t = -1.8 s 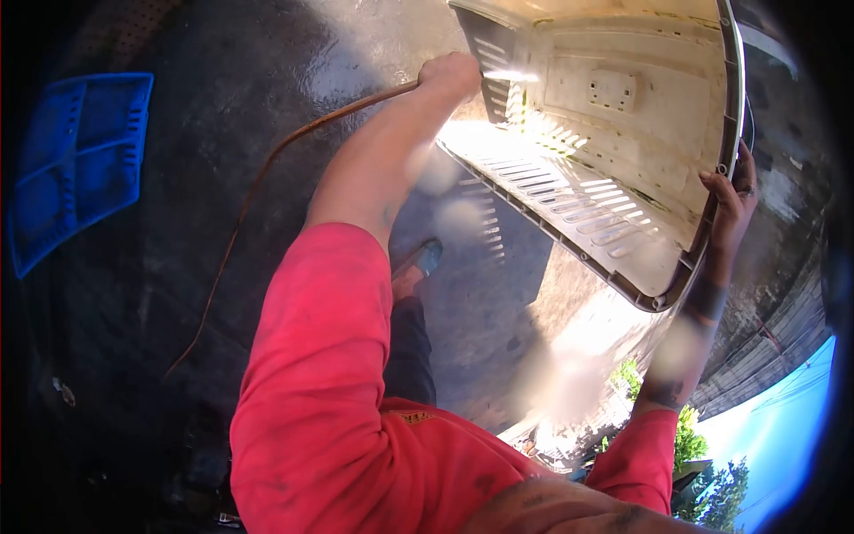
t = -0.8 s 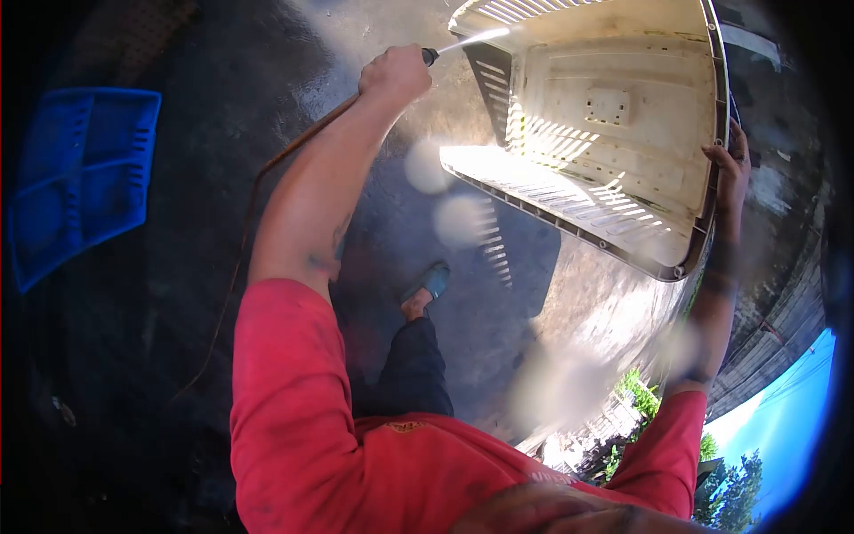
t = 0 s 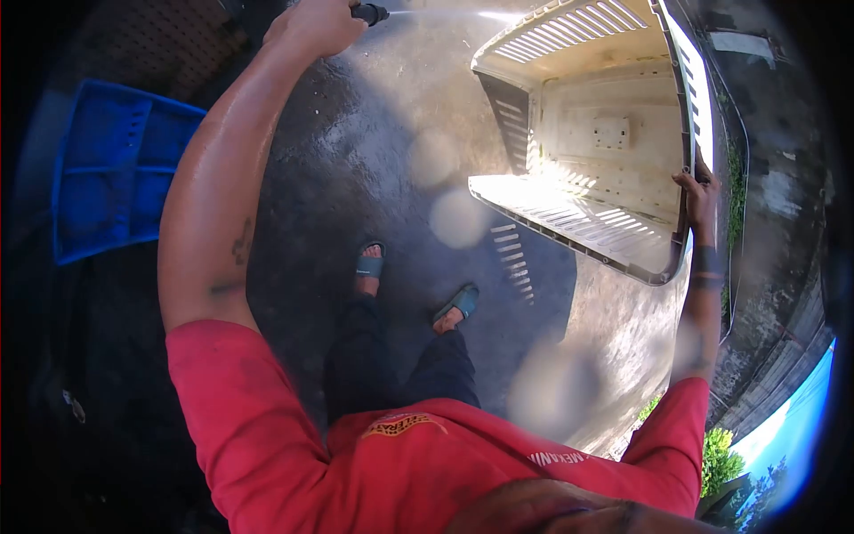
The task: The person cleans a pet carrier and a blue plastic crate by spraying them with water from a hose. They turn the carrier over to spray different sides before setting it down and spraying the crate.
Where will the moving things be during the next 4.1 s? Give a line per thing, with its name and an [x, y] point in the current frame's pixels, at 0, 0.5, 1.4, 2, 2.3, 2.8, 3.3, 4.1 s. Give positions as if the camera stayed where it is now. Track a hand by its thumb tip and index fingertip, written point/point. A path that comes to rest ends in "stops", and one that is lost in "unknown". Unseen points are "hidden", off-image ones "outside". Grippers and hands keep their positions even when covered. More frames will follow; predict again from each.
cream pet carrier shell: [600, 144] [603, 144] [604, 146] [604, 150] [601, 153] [603, 177] [599, 200] [588, 191]
orange hose with black spray nozzle: [366, 13] outside [233, 13] hidden hidden hidden [164, 293] [312, 301]
left hand: [365, 24]/[350, 11] outside [210, 32]/outside unknown
right hand: [680, 176]/[690, 144] [679, 169]/[688, 139] [704, 147]/[690, 136] [705, 147]/[692, 135] [711, 151]/[690, 135] [716, 160]/[695, 142] [702, 165]/[697, 153] [681, 140]/[694, 133]

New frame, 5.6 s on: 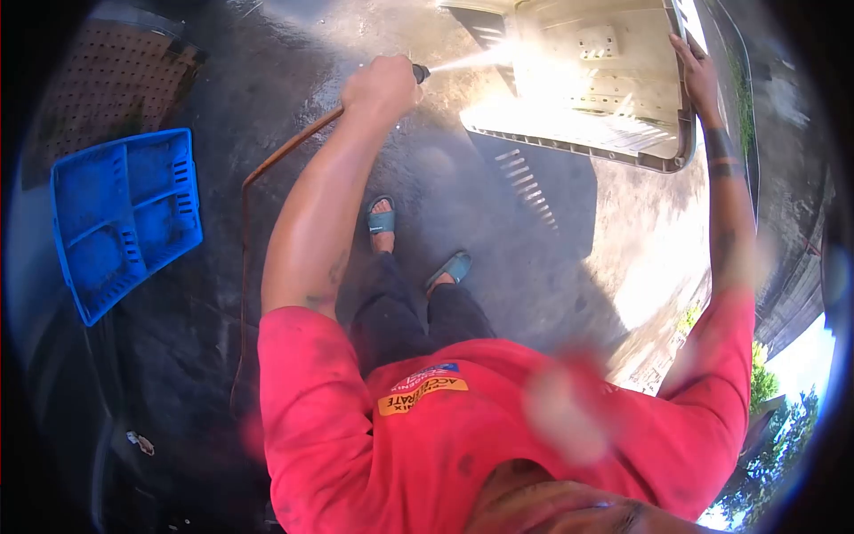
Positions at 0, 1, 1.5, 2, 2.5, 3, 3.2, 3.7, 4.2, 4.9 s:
cream pet carrier shell: [587, 73] [577, 42] [576, 35] [617, 107] [628, 196] [581, 227] [575, 228] [574, 225] [591, 184] [583, 164]
orange hose with black spray nozzle: [414, 75] [353, 93] [347, 150] [331, 152] [373, 114] [381, 99] [390, 136] [434, 263] [406, 259] [422, 173]
left hand: [405, 83]/[400, 74] [359, 113]/[352, 85] [350, 179]/[340, 146] [336, 169]/[313, 127] [370, 132]/[365, 91] [378, 111]/[376, 75] [383, 151]/[385, 112] [423, 288]/[423, 252] [396, 287]/[397, 247] [409, 204]/[413, 156]
right hand: [674, 37]/[676, 29] [673, 42]/[683, 29] [658, 31]/[668, 18] [695, 113]/[702, 106] [684, 237]/[680, 244] [581, 275]/[580, 272] [582, 274]/[581, 270] [601, 256]/[600, 253] [648, 193]/[645, 188] [643, 163]/[641, 165]

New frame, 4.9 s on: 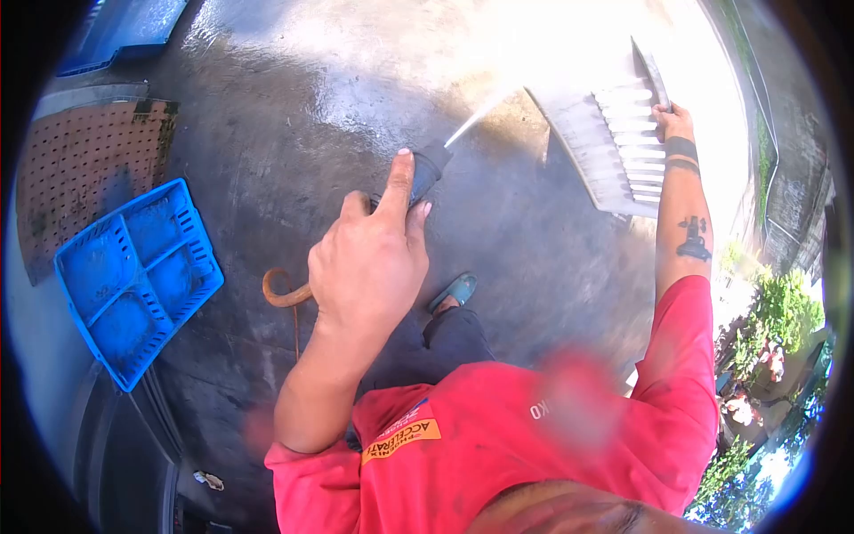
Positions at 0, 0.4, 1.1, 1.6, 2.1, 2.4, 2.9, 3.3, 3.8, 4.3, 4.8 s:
cream pet carrier shell: [600, 113] [585, 110] [591, 114] [580, 117] [588, 114] [576, 121] [584, 140] [584, 143] [580, 129] [581, 146] [612, 149]
orange hose with black spray nozzle: [420, 174] [402, 159] [435, 61] [457, 42] [497, 48] [378, 107] [439, 63] [446, 49] [481, 32] [530, 13] [605, 108]
left hand: [415, 215]/[404, 155] [391, 206]/[376, 138] [413, 107]/[400, 51] [416, 85]/[414, 61] [480, 86]/[469, 63] [501, 53]/[484, 47] [517, 24]/[510, 23] [520, 8]/[514, 15] outside/[506, 7] [534, 23]/[515, 12] [596, 127]/[583, 83]
right hand: [663, 101]/[662, 104] [624, 95]/[630, 90] [633, 126]/[647, 118] [624, 137]/[635, 126] [635, 127]/[632, 132] [635, 138]/[626, 145] [622, 182]/[623, 183] [619, 191]/[620, 192] [615, 179]/[620, 175] [624, 174]/[621, 179] [637, 151]/[638, 148]

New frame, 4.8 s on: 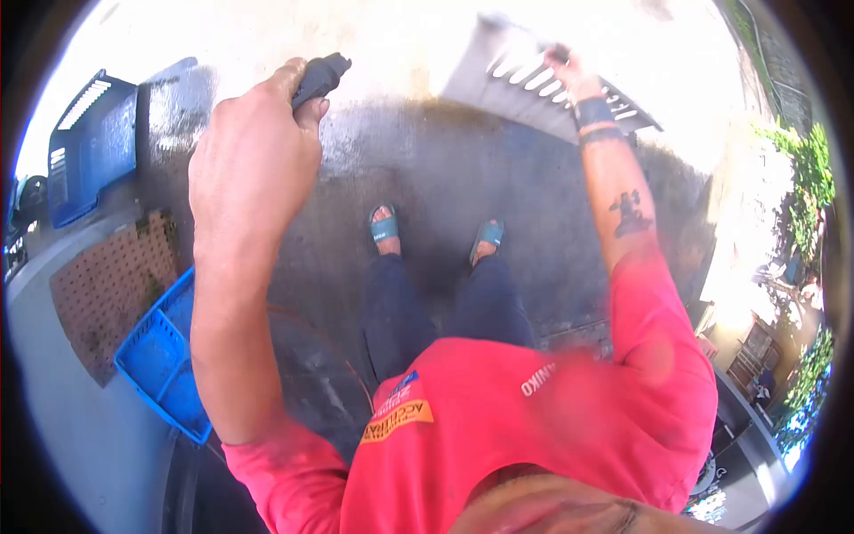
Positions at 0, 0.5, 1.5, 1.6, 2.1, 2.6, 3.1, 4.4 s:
cream pet carrier shell: [540, 67] [546, 56] [485, 54] stops
orange hose with black spray nozzle: [320, 76] [273, 126] [451, 194] [462, 191] [570, 273] [637, 336] [663, 336] [579, 437]
left hand: [307, 106]/[291, 76] [275, 144]/[250, 120] [458, 217]/[432, 185] [473, 209]/[448, 176] [652, 273]/[651, 254] [656, 309]/[645, 297] [658, 349]/[653, 339] [581, 440]/[572, 436]
right hand: [550, 55]/[551, 51] [561, 20]/[553, 16] [527, 217]/[533, 206] [572, 251]/[573, 245] [623, 384]/[620, 384] [606, 374]/[606, 374] [661, 351]/[664, 350] [640, 360]/[645, 356]

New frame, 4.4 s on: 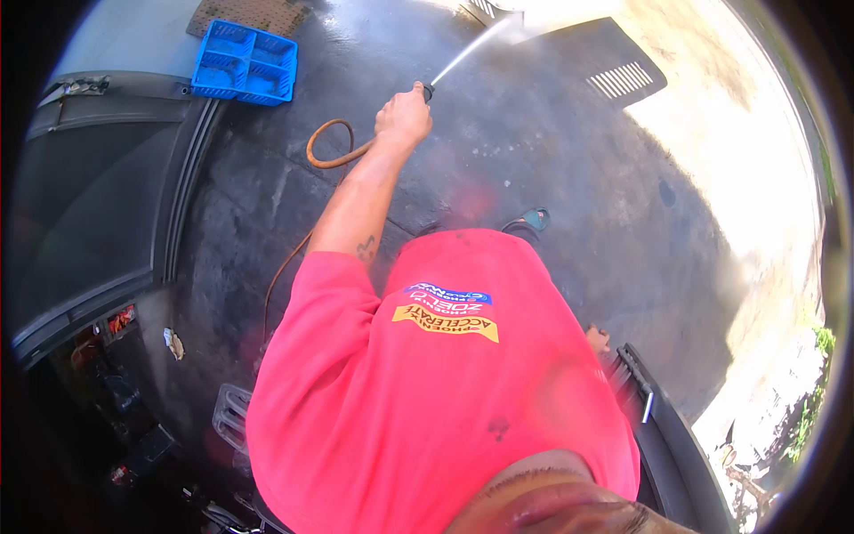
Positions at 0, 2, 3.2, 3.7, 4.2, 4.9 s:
orange hose with black spray nozzle: [423, 93] outside [215, 56] [209, 64] [206, 67] [207, 79]
blue four-compartment plastic crate: [246, 63] [246, 63] [246, 63] [234, 67] [252, 68] outside
left hand: [423, 110]/[416, 90] outside [216, 60]/[216, 56] [211, 67]/[213, 65] [207, 69]/[207, 67] [207, 80]/[207, 77]
right hand: [591, 325]/[601, 332] [557, 72]/[575, 72] [219, 23]/[212, 20] [205, 41]/[193, 47] [218, 48]/[218, 50] outside

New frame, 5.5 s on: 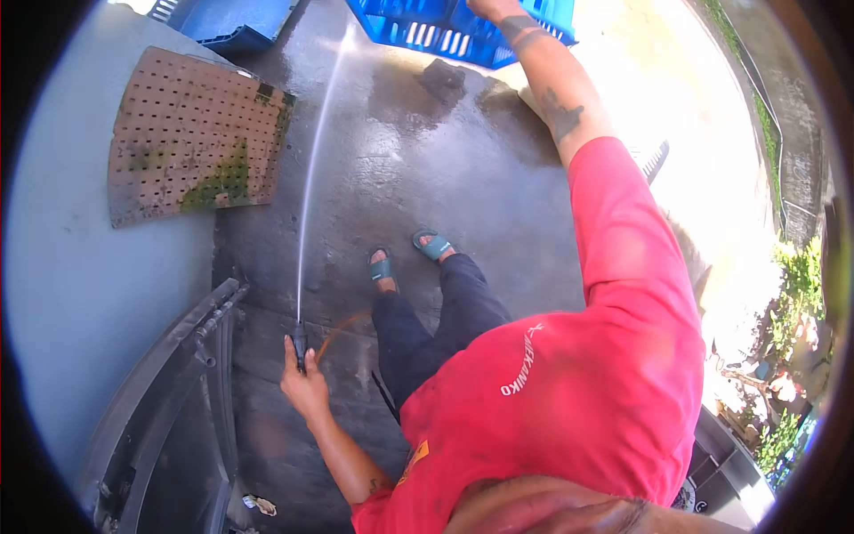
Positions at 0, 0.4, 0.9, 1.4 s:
orange hose with black spray nozzle: [300, 346] [266, 327] [238, 282] [289, 183]
blue four-compartment plastic crate: [460, 24] [460, 74] [475, 93] [468, 100]
left hand: [310, 350]/[286, 336] [274, 336]/[257, 315] [241, 296]/[227, 271] [288, 195]/[277, 174]
right hand: outside [480, 48]/[489, 59] [506, 94]/[530, 104] [503, 116]/[527, 124]

